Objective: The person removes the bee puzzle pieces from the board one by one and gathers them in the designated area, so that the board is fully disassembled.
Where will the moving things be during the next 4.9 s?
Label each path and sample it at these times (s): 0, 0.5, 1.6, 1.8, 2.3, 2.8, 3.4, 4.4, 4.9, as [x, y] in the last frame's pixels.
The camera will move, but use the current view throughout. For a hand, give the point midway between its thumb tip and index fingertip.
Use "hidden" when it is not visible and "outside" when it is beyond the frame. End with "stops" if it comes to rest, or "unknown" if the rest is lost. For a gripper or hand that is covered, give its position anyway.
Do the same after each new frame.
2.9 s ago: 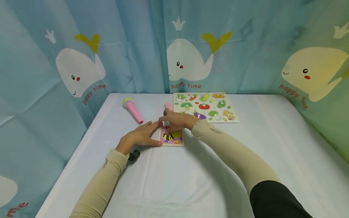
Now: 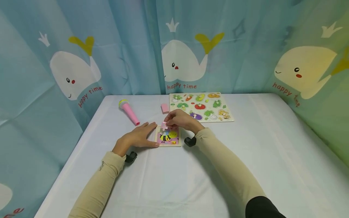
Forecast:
pink jigsaw corner piece: [164, 126] [169, 124] [198, 121] [205, 120] [218, 119] [226, 118] [234, 119] [241, 122] [241, 122]
right hand: [173, 123] [179, 121] [207, 119] [213, 118] [227, 117] [235, 116] [244, 116] [250, 117] [237, 109]

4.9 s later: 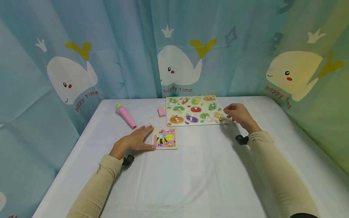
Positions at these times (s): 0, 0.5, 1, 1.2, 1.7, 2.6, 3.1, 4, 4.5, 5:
right hand: [231, 111] [211, 111] [192, 117] [186, 119] [174, 127] [168, 133] [168, 133] [168, 131] [173, 129] [177, 126]

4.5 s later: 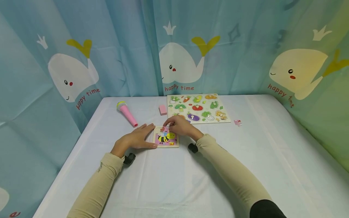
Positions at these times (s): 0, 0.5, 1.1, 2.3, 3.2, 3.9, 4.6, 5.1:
pink jigsaw piece with red mark: [165, 129] [168, 127] [181, 121] [213, 117] [231, 118] [244, 119] [248, 122] [248, 124]
right hand: [174, 127] [179, 125] [191, 120] [222, 115] [241, 116] [255, 117] [259, 120] [259, 114]

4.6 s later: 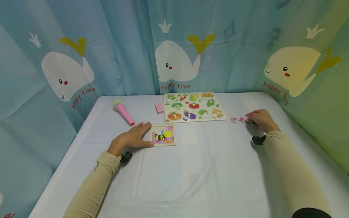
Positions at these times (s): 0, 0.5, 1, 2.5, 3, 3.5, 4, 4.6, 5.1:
right hand: [255, 118] [255, 112] [236, 105] [182, 120] [174, 128] [174, 131] [174, 131] [174, 127] [175, 126]

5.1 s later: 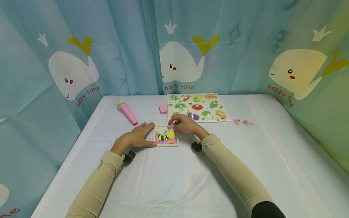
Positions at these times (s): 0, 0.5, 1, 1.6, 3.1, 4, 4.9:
pink jigsaw piece with yellow tab: [171, 128] [171, 127] [172, 126] [183, 123] [215, 115] [235, 118] [251, 119]
right hand: [178, 126] [180, 126] [180, 124] [191, 120] [224, 113] [245, 115] [263, 117]

